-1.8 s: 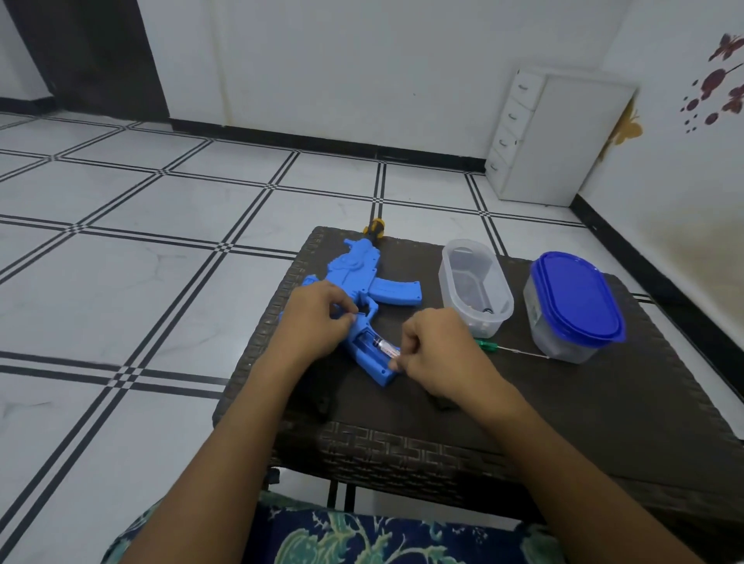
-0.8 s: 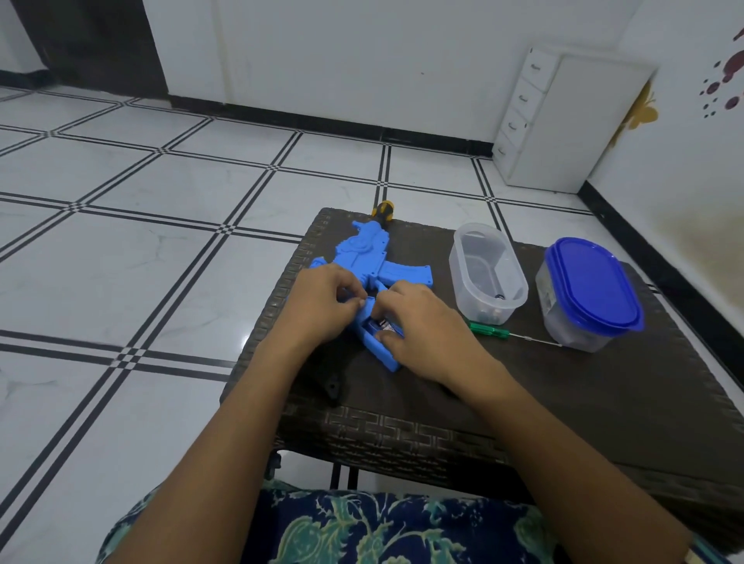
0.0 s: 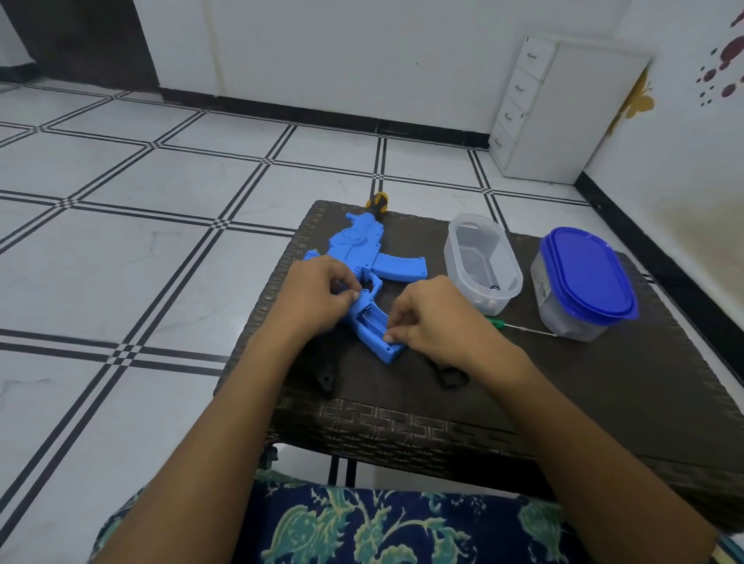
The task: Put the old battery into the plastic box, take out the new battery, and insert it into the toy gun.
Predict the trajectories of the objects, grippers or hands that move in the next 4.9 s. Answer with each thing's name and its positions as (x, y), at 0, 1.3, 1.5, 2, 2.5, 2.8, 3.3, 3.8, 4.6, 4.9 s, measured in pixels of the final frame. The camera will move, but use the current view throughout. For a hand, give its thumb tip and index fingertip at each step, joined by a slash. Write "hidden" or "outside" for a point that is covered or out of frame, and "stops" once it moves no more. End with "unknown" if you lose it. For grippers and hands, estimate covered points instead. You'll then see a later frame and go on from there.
AA battery: hidden hidden hidden hidden hidden (455, 259) (373, 321) (379, 333) stops
AA battery: (494, 286) (494, 286) (494, 286) (494, 286) (494, 286) (494, 286) (494, 286) (494, 286) (447, 278) (426, 275)
right hand: (384, 334)/(388, 329) (394, 338)/(391, 330) (390, 337)/(395, 331) (486, 266)/(486, 260) (479, 278)/(474, 279) (443, 252)/(434, 242) (393, 337)/(370, 330) (375, 300)/(388, 302) (485, 268)/(489, 264) (428, 278)/(425, 266)

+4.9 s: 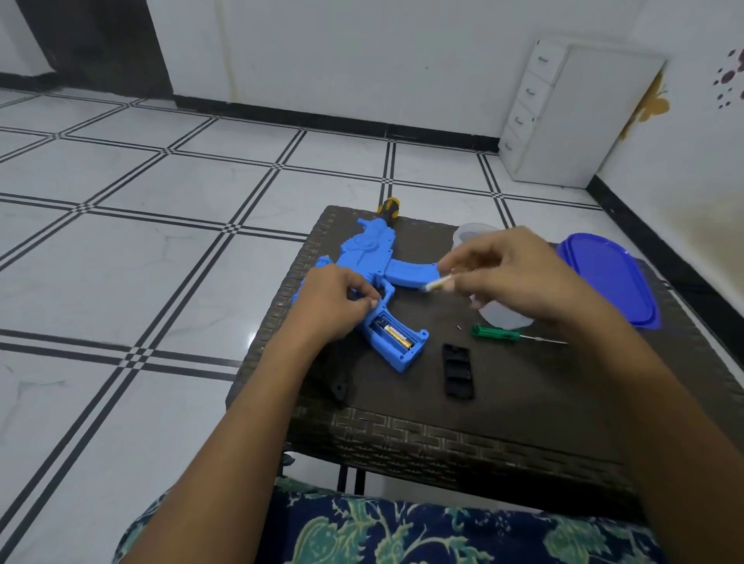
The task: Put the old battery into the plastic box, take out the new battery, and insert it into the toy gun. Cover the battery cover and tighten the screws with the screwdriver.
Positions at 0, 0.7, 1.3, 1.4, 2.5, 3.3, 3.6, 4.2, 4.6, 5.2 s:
AA battery: (439, 283) (388, 330) (391, 337) (385, 332) (384, 337) (384, 337) (384, 337) hidden hidden hidden
black battery cover: (458, 371) (458, 371) (458, 371) (458, 371) (465, 306) (419, 351) (412, 347) (419, 350) (404, 333) (400, 330)
left hand: (373, 299)/(380, 296) (373, 300)/(378, 296) (373, 300)/(378, 296) (373, 300)/(378, 296) (376, 296)/(382, 293) (376, 297)/(383, 294) (378, 297)/(385, 295) (421, 365)/(402, 316) (435, 369)/(403, 319) (391, 342)/(395, 296)
right hand: (442, 286)/(438, 273) (383, 315)/(387, 306) (365, 367)/(381, 344) (362, 366)/(387, 347) (448, 309)/(463, 287) (416, 362)/(417, 345) (405, 353)/(403, 337) (431, 364)/(398, 327) (412, 331)/(408, 335) (410, 364)/(402, 335)

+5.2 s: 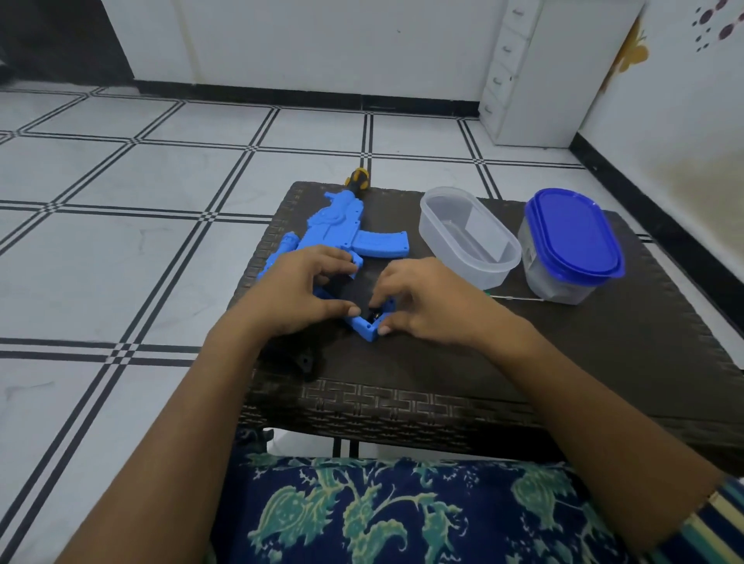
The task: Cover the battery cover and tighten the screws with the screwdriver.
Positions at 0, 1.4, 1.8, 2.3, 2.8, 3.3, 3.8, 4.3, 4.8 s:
blue toy gun: (324, 241) (323, 240) (322, 240) (321, 241) (318, 243) (310, 260) stops
black battery cover: (363, 298) (367, 305) (369, 303) (369, 304) (370, 300) (376, 305) stops
blue oval lid: (575, 233) (575, 233) (575, 233) (575, 233) (575, 233) (576, 232) (566, 213) (483, 213) (475, 218)
left hand: (358, 311)/(360, 265) (389, 328)/(367, 285) (394, 325)/(354, 262) (393, 325)/(351, 281) (408, 304)/(363, 265) (488, 262)/(473, 242) (527, 231)/(507, 232) (474, 207)/(448, 214) (462, 223)/(454, 241)
right hand: (378, 331)/(368, 304) (395, 312)/(379, 294) (389, 322)/(376, 296) (392, 314)/(381, 297) (414, 301)/(407, 281) (539, 268)/(565, 250) (615, 203)/(594, 240) (520, 221)/(515, 248) (512, 221)/(515, 233)

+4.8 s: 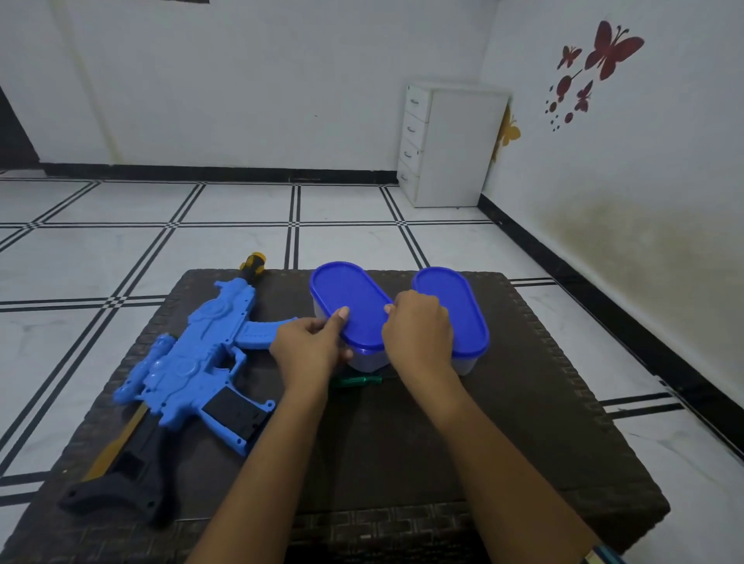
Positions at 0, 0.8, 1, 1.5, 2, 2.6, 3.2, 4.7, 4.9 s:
blue toy gun: (193, 366) (193, 366) (193, 366) (193, 366) (198, 364) (201, 361) (203, 358) stops
tiny metal screw: hidden (322, 383) (322, 383) (322, 383) (324, 385) (326, 387) hidden (266, 413) (267, 416)
left hand: (346, 308)/(342, 326) (319, 263)/(304, 277) (320, 272)/(305, 274) (273, 299)/(276, 310) (247, 405)/(255, 395) stops
right hand: (395, 300)/(401, 310) (357, 262)/(364, 272) (358, 266)/(368, 274) (334, 295)/(333, 306) (315, 377)/(309, 367) (322, 382)/(324, 372) (300, 377)/(310, 367) (252, 423)/(258, 406) (254, 427)/(264, 410)

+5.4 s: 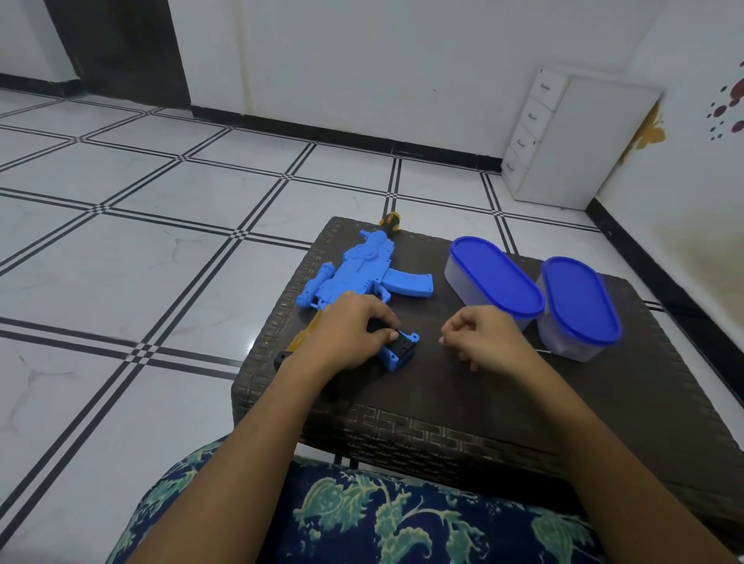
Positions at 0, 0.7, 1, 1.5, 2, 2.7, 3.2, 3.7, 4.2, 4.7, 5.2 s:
green-handled screwdriver: (541, 351) (461, 311) (449, 290) (443, 298) (446, 297) (448, 298) (451, 299) (451, 300) (452, 300) (452, 301) (484, 297)
left hand: (395, 331)/(401, 322) (405, 356)/(413, 326) (409, 353)/(415, 325) stops
right hand: (445, 337)/(442, 334) (447, 316)/(455, 303) (444, 276)/(459, 242) (426, 289)/(439, 262) (425, 284)/(437, 258) (435, 285)/(432, 257) (439, 292)/(437, 256) (447, 297)/(429, 259) (439, 287)/(437, 268) (444, 296)/(438, 274) (478, 262)/(495, 275)

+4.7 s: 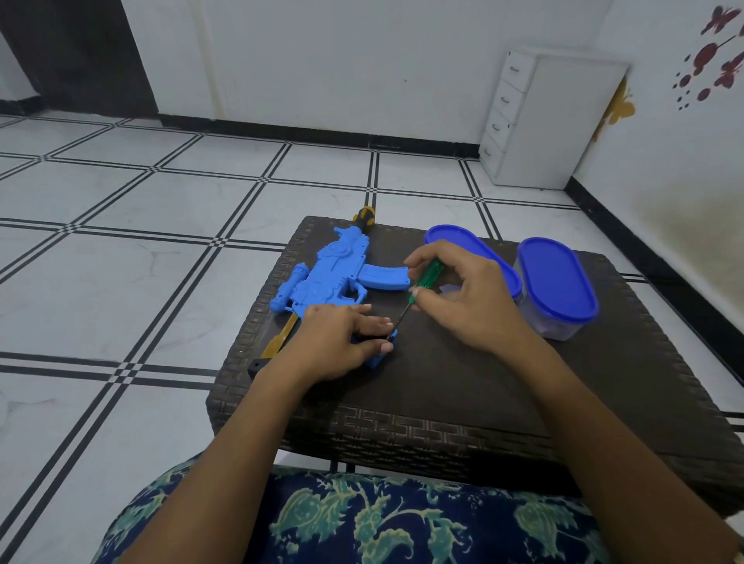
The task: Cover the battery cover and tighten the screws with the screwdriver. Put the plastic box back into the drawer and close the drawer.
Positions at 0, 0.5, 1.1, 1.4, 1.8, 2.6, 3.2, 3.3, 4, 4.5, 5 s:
clear plastic box: (471, 276) (471, 276) (471, 276) (471, 276) (471, 276) (475, 275) (484, 299) (487, 301) (491, 317) stops
blue oval lid: (474, 262) (474, 262) (474, 262) (474, 262) (474, 262) (480, 262) (488, 287) (491, 289) (496, 306) (488, 301) (491, 299)
green-handled screwdriver: (418, 292) (450, 284) (432, 342) (439, 353) (451, 378) (438, 307) (432, 324) (437, 323) (439, 337) (440, 347) hidden
left hand: (390, 342)/(395, 320) (391, 347)/(398, 319) (393, 365)/(394, 313) (410, 357)/(399, 318) (466, 336)/(431, 334) (456, 313)/(457, 317) (450, 272)/(461, 297) (469, 270)/(461, 293) (492, 293)/(466, 306) (483, 285)/(456, 304) (485, 282)/(469, 301)
right hand: (416, 287)/(408, 265) (447, 250)/(466, 261) (427, 347)/(446, 347) (427, 345)/(449, 348) (491, 317)/(504, 328) (482, 308)/(495, 280) (489, 333)/(502, 326) (490, 335)/(501, 328) (506, 312)/(524, 300) (575, 296)/(596, 304) (584, 310)/(587, 321)

